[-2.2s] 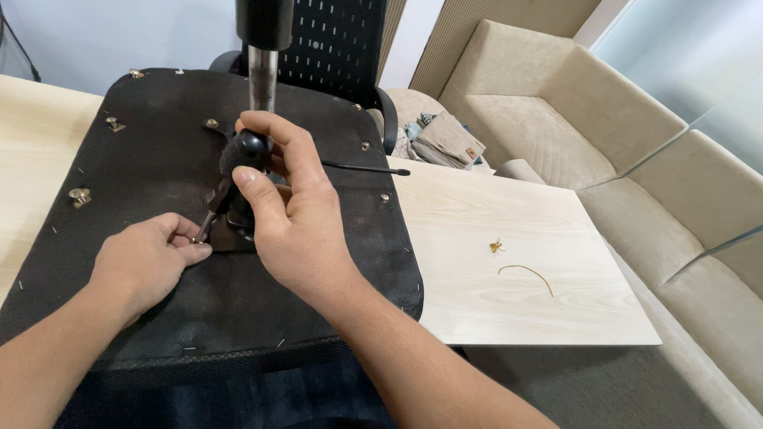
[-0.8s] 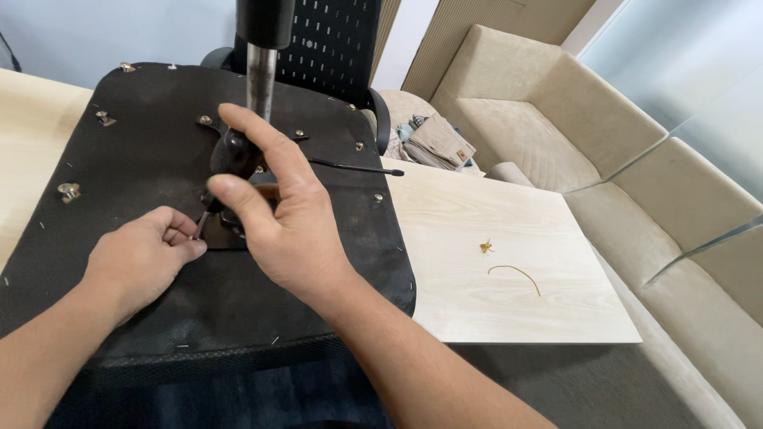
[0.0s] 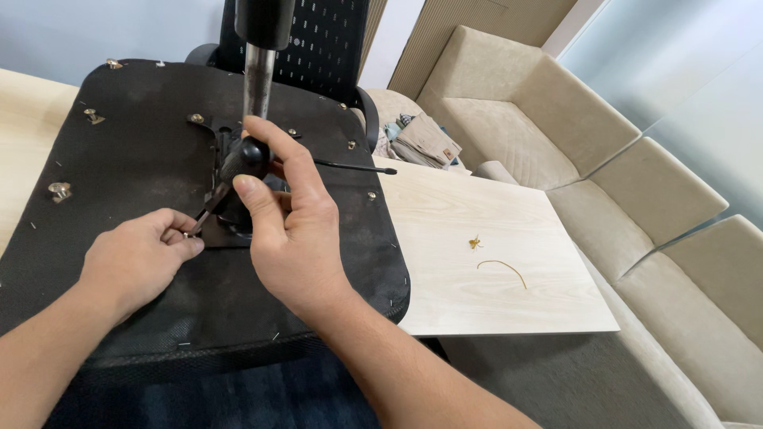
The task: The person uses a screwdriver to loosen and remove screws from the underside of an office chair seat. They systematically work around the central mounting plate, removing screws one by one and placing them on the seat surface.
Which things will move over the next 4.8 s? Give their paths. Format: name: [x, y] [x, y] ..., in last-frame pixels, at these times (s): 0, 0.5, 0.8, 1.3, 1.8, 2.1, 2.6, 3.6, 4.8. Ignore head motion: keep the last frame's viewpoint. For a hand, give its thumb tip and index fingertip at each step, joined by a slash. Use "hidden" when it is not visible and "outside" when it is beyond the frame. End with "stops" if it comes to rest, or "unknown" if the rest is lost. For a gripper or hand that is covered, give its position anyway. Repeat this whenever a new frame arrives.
black-handled screwdriver: [227, 185] [218, 185] [217, 186] [218, 194] [219, 193] [286, 179] [335, 190] [371, 186] [374, 180]
metal screw: [190, 235] [187, 237] [190, 241] [188, 249] [184, 243] [169, 226] [158, 230] [166, 226] [166, 226]
left hand: [201, 246]/[190, 236] [198, 246]/[183, 235] [200, 254]/[192, 249] [200, 263]/[180, 251] [198, 255]/[186, 252] [174, 240]/[171, 226] [158, 244]/[154, 226] [286, 270]/[304, 226] [295, 272]/[306, 229]
right hand: [239, 181]/[246, 122] [229, 176]/[239, 122] [209, 178]/[228, 127] [226, 178]/[233, 128] [241, 180]/[240, 135] [328, 160]/[338, 121] [387, 174]/[399, 145] [404, 163]/[420, 134] [397, 153]/[409, 125]

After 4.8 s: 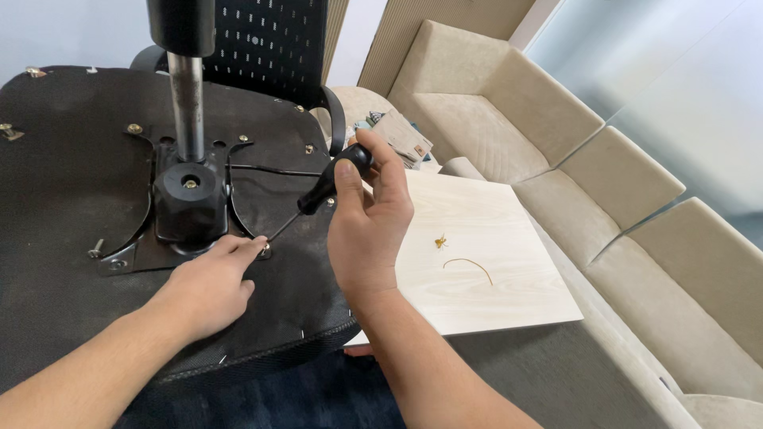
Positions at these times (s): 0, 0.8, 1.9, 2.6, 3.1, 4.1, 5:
black-handled screwdriver: [320, 193] [314, 194] [323, 192] [288, 184] [286, 191] [281, 199] [286, 187]
left hand: [248, 287]/[260, 239] [248, 280]/[258, 237] [259, 246]/[261, 238] [259, 248]/[260, 244] [259, 251]/[256, 252] [272, 226]/[275, 192] [285, 206]/[278, 190]
right hand: [342, 164]/[355, 133] [335, 163]/[345, 133] [350, 167]/[359, 137] [307, 163]/[289, 129] [282, 175]/[279, 139] [291, 193]/[294, 142] [299, 168]/[302, 137]

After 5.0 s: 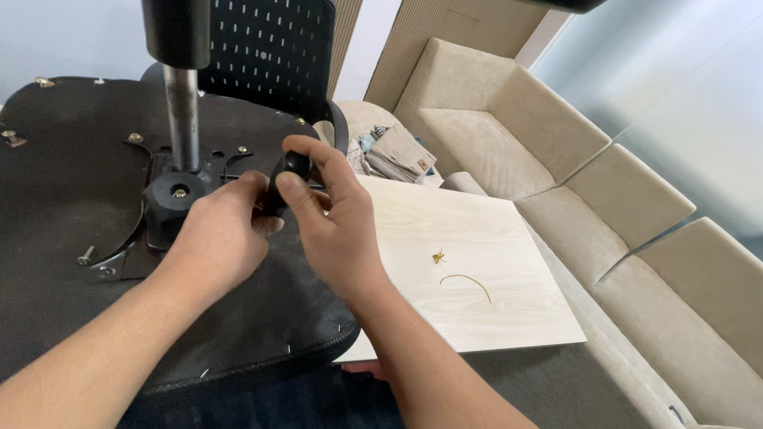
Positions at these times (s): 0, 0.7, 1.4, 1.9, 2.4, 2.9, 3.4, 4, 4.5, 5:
left hand: [275, 216]/[269, 199] [288, 226]/[279, 204] [278, 226]/[267, 216] [279, 229]/[266, 218] [293, 223]/[270, 212] [292, 232]/[266, 222] [287, 225]/[267, 209] [287, 224]/[279, 209] [289, 225]/[275, 209] [286, 223]/[266, 201]

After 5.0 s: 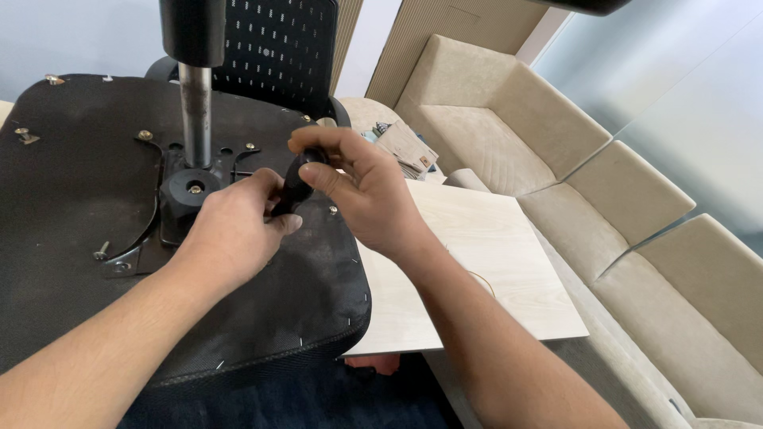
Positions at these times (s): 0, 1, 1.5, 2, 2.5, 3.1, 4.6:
left hand: [301, 218]/[282, 197] [307, 223]/[300, 207] [313, 213]/[299, 198] [302, 222]/[293, 208] stops
right hand: [304, 170]/[296, 139] [326, 173]/[327, 147] [319, 167]/[321, 143] [317, 166]/[314, 141] [305, 171]/[301, 144] [312, 173]/[311, 139] [313, 180]/[319, 144]

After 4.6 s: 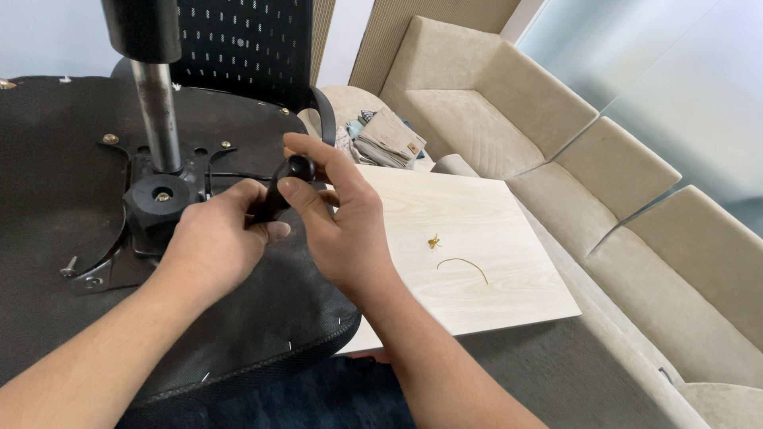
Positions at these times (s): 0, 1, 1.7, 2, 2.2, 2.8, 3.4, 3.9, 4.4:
black-handled screwdriver: [273, 203] [267, 200] [269, 204] [267, 202] [260, 212] [269, 208] [269, 212] [270, 212] [262, 209]
left hand: [287, 229]/[266, 207] [276, 232]/[261, 211] [288, 238]/[253, 219] [291, 233]/[266, 213] [287, 242]/[253, 224] [292, 231]/[261, 215] [291, 232]/[271, 215] [293, 227]/[269, 206] [287, 227]/[261, 208]
right hand: [284, 183]/[290, 144] [279, 176]/[276, 143] [278, 181]/[283, 150] [286, 179]/[281, 143] [267, 187]/[268, 153] [280, 183]/[278, 149] [279, 183]/[281, 141] [288, 183]/[286, 150] [281, 183]/[274, 153]

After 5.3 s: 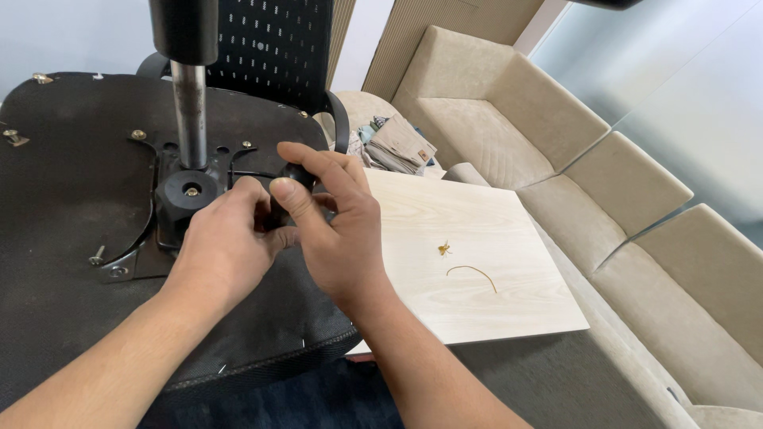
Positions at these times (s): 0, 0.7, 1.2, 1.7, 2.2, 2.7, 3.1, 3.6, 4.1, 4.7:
black-handled screwdriver: [277, 211] [280, 206] [282, 204] [283, 208] [285, 208] [285, 205] [280, 215] [281, 212] [289, 213] [297, 214]
left hand: [296, 234]/[260, 218] [296, 228]/[276, 214] [293, 230]/[272, 214] [287, 231]/[275, 209] [295, 229]/[279, 210] [298, 221]/[286, 207] [302, 235]/[276, 223] [299, 233]/[275, 214] [302, 232]/[280, 216] [304, 232]/[292, 208]
right hand: [283, 185]/[285, 151] [296, 180]/[301, 141] [296, 183]/[295, 147] [295, 183]/[295, 144] [299, 189]/[299, 151] [301, 190]/[309, 148] [288, 195]/[295, 160] [291, 189]/[298, 157] [303, 188]/[310, 159] [313, 186]/[316, 159]

